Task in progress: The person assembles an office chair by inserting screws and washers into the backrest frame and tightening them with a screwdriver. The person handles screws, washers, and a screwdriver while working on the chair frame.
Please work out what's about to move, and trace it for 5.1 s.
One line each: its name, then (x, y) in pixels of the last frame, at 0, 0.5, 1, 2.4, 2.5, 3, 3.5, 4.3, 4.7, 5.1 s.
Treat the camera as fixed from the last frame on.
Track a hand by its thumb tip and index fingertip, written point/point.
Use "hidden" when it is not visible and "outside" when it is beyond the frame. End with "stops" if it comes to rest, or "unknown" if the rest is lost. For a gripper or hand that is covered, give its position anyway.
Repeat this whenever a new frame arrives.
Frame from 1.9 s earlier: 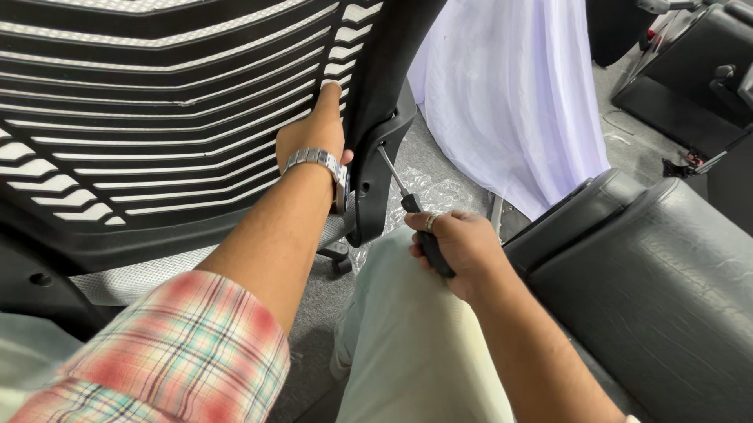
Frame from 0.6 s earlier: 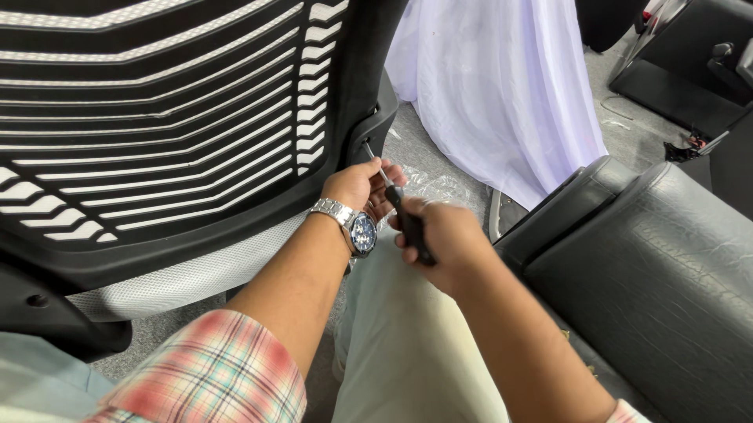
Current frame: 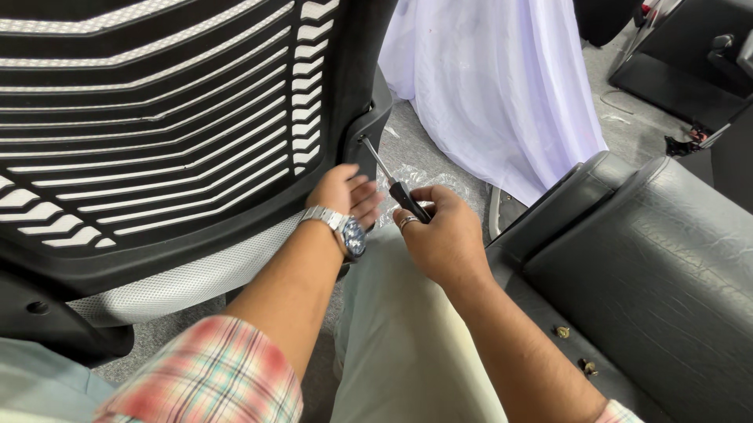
black-handled screwdriver: (400, 194) (396, 196) (395, 193) (393, 202) (394, 201) (391, 205) stops
left hand: (352, 167)/(363, 178) (281, 182)/(301, 207) (273, 192)/(303, 202) (293, 190)/(302, 207) stops
right hand: (397, 214)/(412, 200) (394, 215)/(407, 202) (393, 210)/(407, 199) (386, 217)/(404, 218) (392, 220)/(409, 224) (399, 198)/(389, 215) (387, 215)/(396, 220) (394, 212)/(406, 225) (377, 211)/(387, 227) (398, 199)/(393, 220)

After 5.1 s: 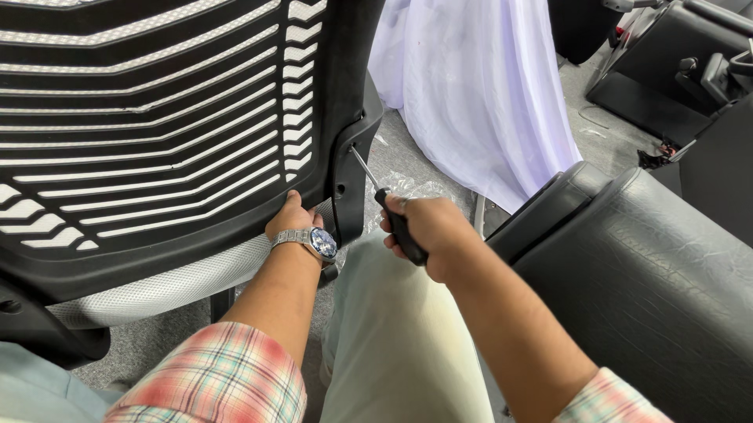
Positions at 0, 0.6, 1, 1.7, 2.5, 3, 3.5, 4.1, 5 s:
black-handled screwdriver: (387, 206) (383, 206) (379, 211) (377, 214) (384, 222) (399, 226) (400, 222) (406, 222) (564, 348)
office chair with black slatted backrest: (165, 154) (164, 155) (163, 156) (165, 159) (158, 161) (154, 161) (153, 156) (154, 157) (162, 138)
left hand: (290, 191)/(300, 209) (290, 191)/(297, 210) (288, 192)/(297, 210) (289, 194)/(301, 214) (284, 197)/(295, 218) (284, 197)/(293, 216) (285, 194)/(296, 211) (283, 195)/(291, 214) (542, 266)/(530, 281)
right hand: (391, 196)/(386, 217) (383, 200)/(385, 219) (369, 213)/(381, 223) (367, 213)/(375, 225) (388, 204)/(380, 225) (402, 215)/(390, 231) (403, 213)/(389, 229) (410, 215)/(395, 227) (539, 343)/(537, 365)

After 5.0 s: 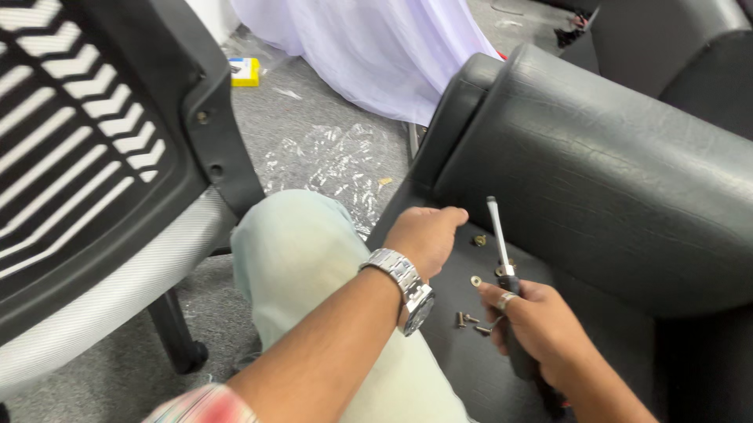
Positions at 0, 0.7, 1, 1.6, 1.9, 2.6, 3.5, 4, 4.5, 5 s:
black-handled screwdriver: (509, 286) (507, 317) (517, 284) (381, 177) (343, 220) (312, 223) (278, 212) (280, 210) (281, 212) (283, 217)
brass screw with washer: (482, 330) (485, 329) (487, 278) (347, 200) (264, 153) (252, 176) (250, 179) (228, 173) (228, 172) (241, 174)
office chair with black slatted backrest: (77, 176) (77, 176) (77, 176) (77, 176) (77, 176) (77, 176) (77, 176) (53, 196) (4, 197) (4, 197)
left hand: (464, 210)/(459, 228) (465, 231)/(468, 239) (496, 253)/(487, 264) (340, 154)/(346, 165) (254, 147)/(265, 150) (242, 169)/(256, 170) (247, 172)/(266, 179) (232, 189)/(243, 201) (244, 182)/(262, 196) (257, 174)/(266, 176)
right hand: (484, 288)/(487, 309) (488, 339)/(502, 339) (492, 289)/(493, 306) (371, 182)/(374, 203) (349, 239)/(349, 205) (315, 244)/(316, 208) (280, 225)/(284, 210) (278, 219)/(297, 208) (277, 218)/(292, 219) (270, 214)/(288, 212)

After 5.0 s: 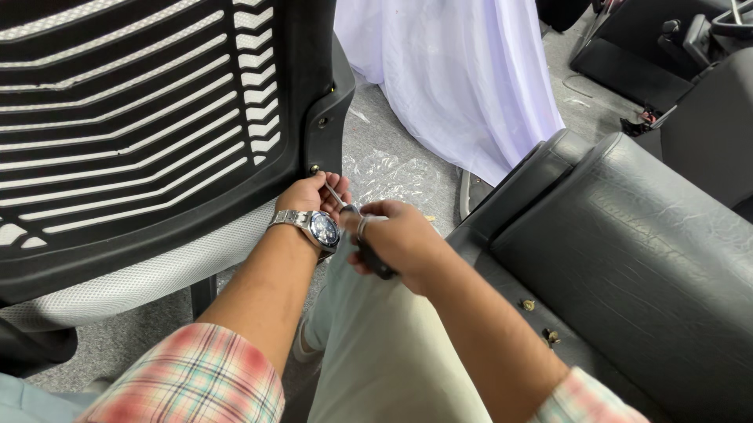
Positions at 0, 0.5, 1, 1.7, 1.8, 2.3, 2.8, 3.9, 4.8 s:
black-handled screwdriver: (353, 221) (355, 220) (352, 213) (351, 214) (352, 212) (354, 206) (353, 205) (349, 212) (344, 208)
left hand: (319, 171)/(327, 175) (319, 172)/(331, 175) (321, 168)/(328, 173) (316, 164)/(326, 167) (317, 165)/(325, 167) (323, 158)/(331, 163) (321, 164)/(330, 168) (317, 159)/(325, 167) (239, 177)/(265, 191)
right hand: (344, 216)/(356, 217) (367, 209)/(351, 223) (358, 219)/(364, 223) (366, 211)/(351, 222) (366, 205)/(350, 220) (368, 201)/(356, 214) (363, 210)/(362, 213) (346, 227)/(363, 209) (347, 214)/(356, 215)

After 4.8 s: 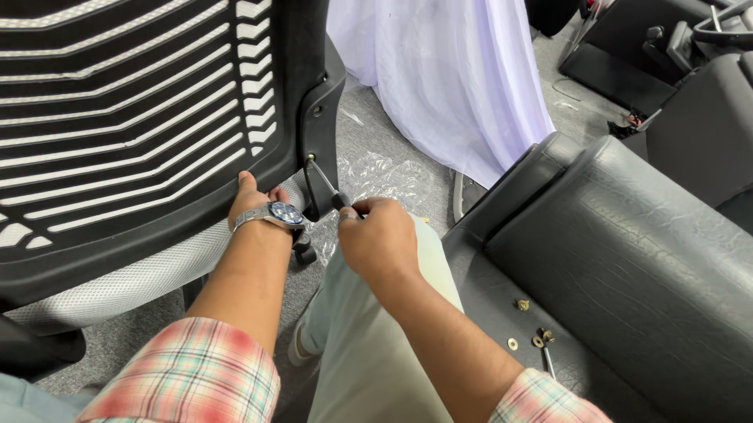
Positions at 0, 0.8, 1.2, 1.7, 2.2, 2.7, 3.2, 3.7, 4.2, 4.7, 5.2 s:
black-handled screwdriver: (342, 204) (333, 215) (333, 219) (338, 219) (342, 215) (347, 217) (343, 229) (341, 229) (352, 222) (366, 212) (362, 213)
brass screw with washer: (311, 157) (303, 162) (302, 163) (302, 167) (302, 169) (307, 168) (298, 168) stops
office chair with black slatted backrest: (131, 139) (122, 138) (121, 139) (126, 143) (123, 144) (128, 143) (121, 143) (119, 127) (128, 123) (121, 132) (130, 147)
left hand: (238, 173)/(264, 188) (237, 177)/(263, 194) (236, 178)/(263, 192) (241, 178)/(268, 192) (237, 179)/(266, 191) (242, 179)/(269, 192) (239, 178)/(273, 196) (240, 169)/(256, 193) (230, 174)/(242, 197) (243, 136)/(277, 168) (245, 159)/(292, 181)
right hand: (345, 210)/(354, 212) (336, 205)/(320, 218) (336, 218)/(329, 231) (334, 226)/(337, 235) (350, 204)/(342, 223) (350, 206)/(342, 220) (342, 214)/(335, 236) (340, 218)/(330, 238) (345, 210)/(338, 228) (356, 204)/(350, 219) (354, 208)/(345, 220)

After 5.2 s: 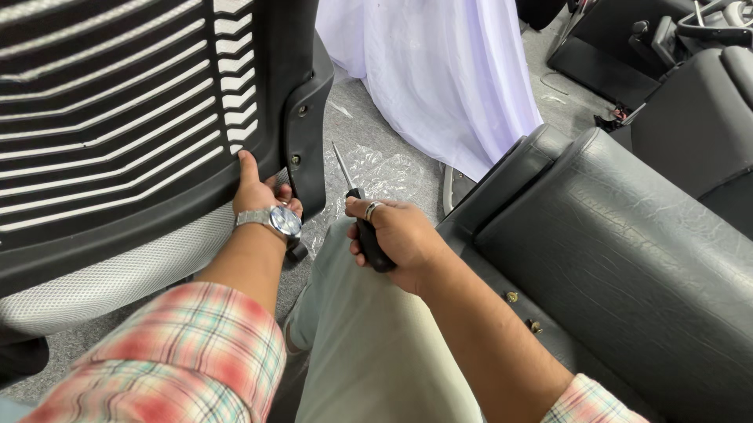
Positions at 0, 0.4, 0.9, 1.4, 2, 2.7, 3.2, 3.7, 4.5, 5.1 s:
black-handled screwdriver: (359, 206) (348, 226) (337, 224) (334, 219) (331, 220) (336, 213) (340, 205) (336, 213) (325, 218) (321, 223)
office chair with black slatted backrest: (113, 137) (114, 141) (116, 138) (119, 136) (113, 136) (113, 133) (115, 129) (112, 129) (100, 136) (95, 132)
left hand: (235, 150)/(285, 173) (247, 159)/(287, 188) (248, 154)/(281, 177) (251, 151)/(292, 177) (247, 150)/(296, 178) (248, 150)/(295, 176) (251, 147)/(302, 172) (248, 149)/(303, 173) (247, 155)/(288, 176) (241, 157)/(287, 179)
right hand: (351, 201)/(342, 213) (345, 226)/(340, 240) (337, 219)/(331, 239) (339, 214)/(329, 229) (336, 213)/(324, 229) (335, 206)/(331, 227) (340, 215)/(351, 223) (333, 228)/(351, 242) (312, 221)/(326, 240) (315, 209)/(315, 233)

